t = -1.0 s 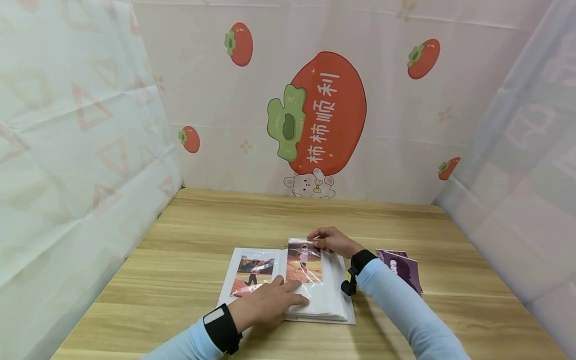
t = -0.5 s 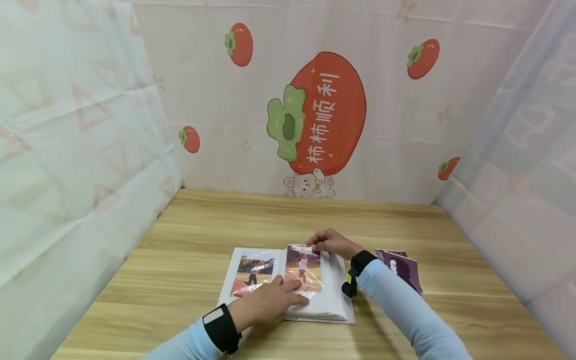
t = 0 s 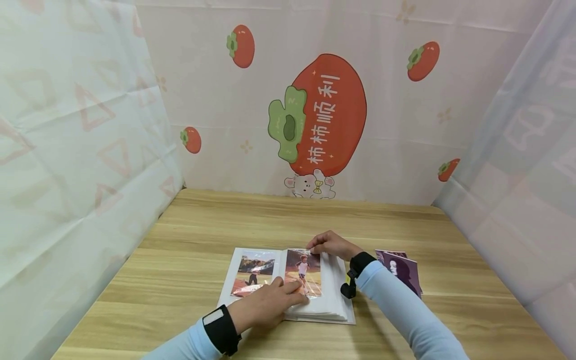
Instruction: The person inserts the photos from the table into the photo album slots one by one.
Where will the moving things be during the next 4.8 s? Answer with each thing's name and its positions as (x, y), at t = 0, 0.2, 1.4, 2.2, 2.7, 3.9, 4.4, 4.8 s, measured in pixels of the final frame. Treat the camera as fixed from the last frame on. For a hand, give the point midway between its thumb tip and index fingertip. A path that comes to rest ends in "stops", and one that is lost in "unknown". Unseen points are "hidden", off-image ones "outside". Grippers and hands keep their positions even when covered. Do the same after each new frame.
right hand: (306, 251) (305, 252) (312, 248) (328, 288) (328, 292) unknown

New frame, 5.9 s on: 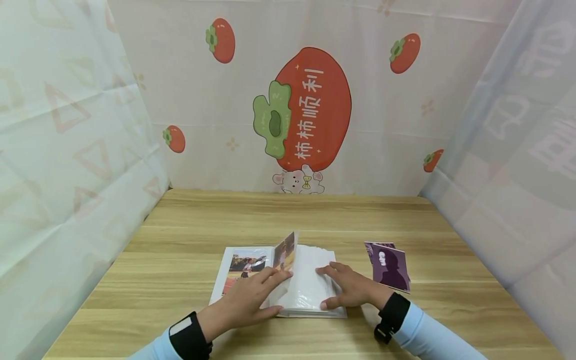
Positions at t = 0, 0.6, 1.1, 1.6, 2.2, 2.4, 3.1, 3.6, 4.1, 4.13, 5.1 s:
left hand: (283, 293) (256, 278) (238, 283) (223, 292) (222, 306) stops

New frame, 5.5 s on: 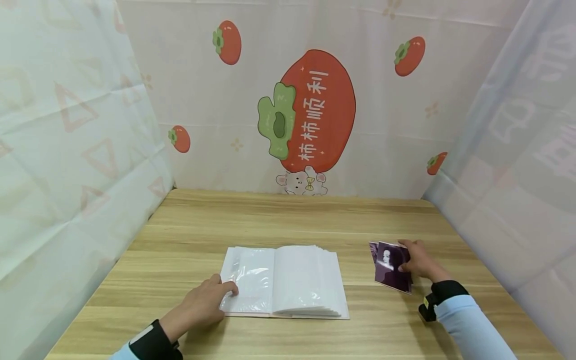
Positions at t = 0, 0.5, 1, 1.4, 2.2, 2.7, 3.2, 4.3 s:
dark purple portrait photo: (392, 267) (393, 264) (389, 263) (379, 253) (345, 234) (316, 223) (290, 226) (279, 225)
left hand: (223, 308) (223, 308) (223, 308) (224, 310) (223, 307) (226, 304) (229, 304) (235, 297)
right hand: (397, 257) (399, 248) (397, 245) (388, 237) (360, 228) (331, 223) (305, 228) (292, 229)

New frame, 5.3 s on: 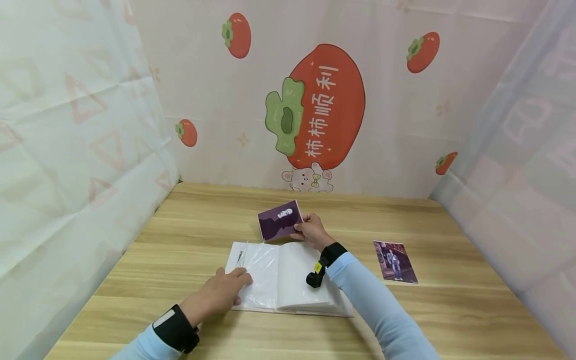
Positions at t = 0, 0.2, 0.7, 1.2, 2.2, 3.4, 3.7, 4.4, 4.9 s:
dark purple portrait photo: (281, 221) (280, 221) (279, 222) (275, 224) (267, 228) (265, 234) (264, 235) (259, 245) (258, 251)
right hand: (294, 223) (294, 223) (293, 223) (289, 224) (281, 215) (276, 218) (275, 219) (268, 227) (264, 233)

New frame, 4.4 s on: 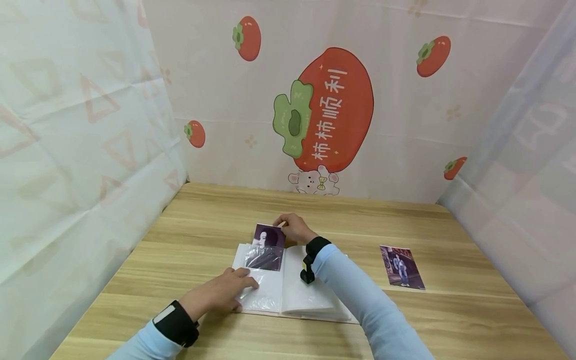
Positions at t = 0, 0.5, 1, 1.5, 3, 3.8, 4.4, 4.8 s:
dark purple portrait photo: (265, 247) (264, 253) (262, 260) (261, 265) (259, 272) stops
right hand: (274, 229) (271, 235) (267, 242) (267, 245) (269, 245) (307, 256) (331, 261) (352, 253)

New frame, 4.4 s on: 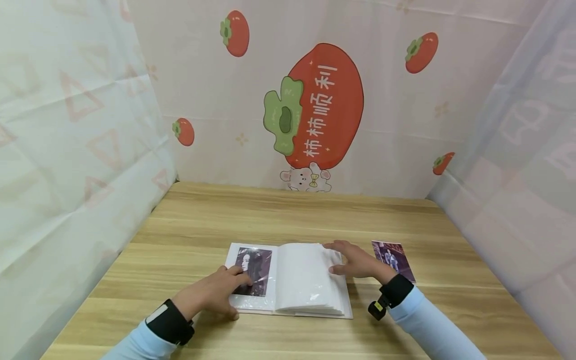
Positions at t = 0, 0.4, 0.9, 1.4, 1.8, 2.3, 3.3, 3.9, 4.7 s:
photo of a person standing in a street: (393, 261) (393, 261) (393, 261) (393, 260) (391, 259) (392, 258) (394, 253) (372, 238) (342, 221)
left hand: (240, 304) (245, 303) (264, 312) (266, 320) (265, 319) (265, 319) (265, 320) (268, 315) (276, 317)
right hand: (323, 259) (345, 249) (374, 248) (388, 256) (390, 256) (394, 254) (400, 244) (383, 232) (354, 222)

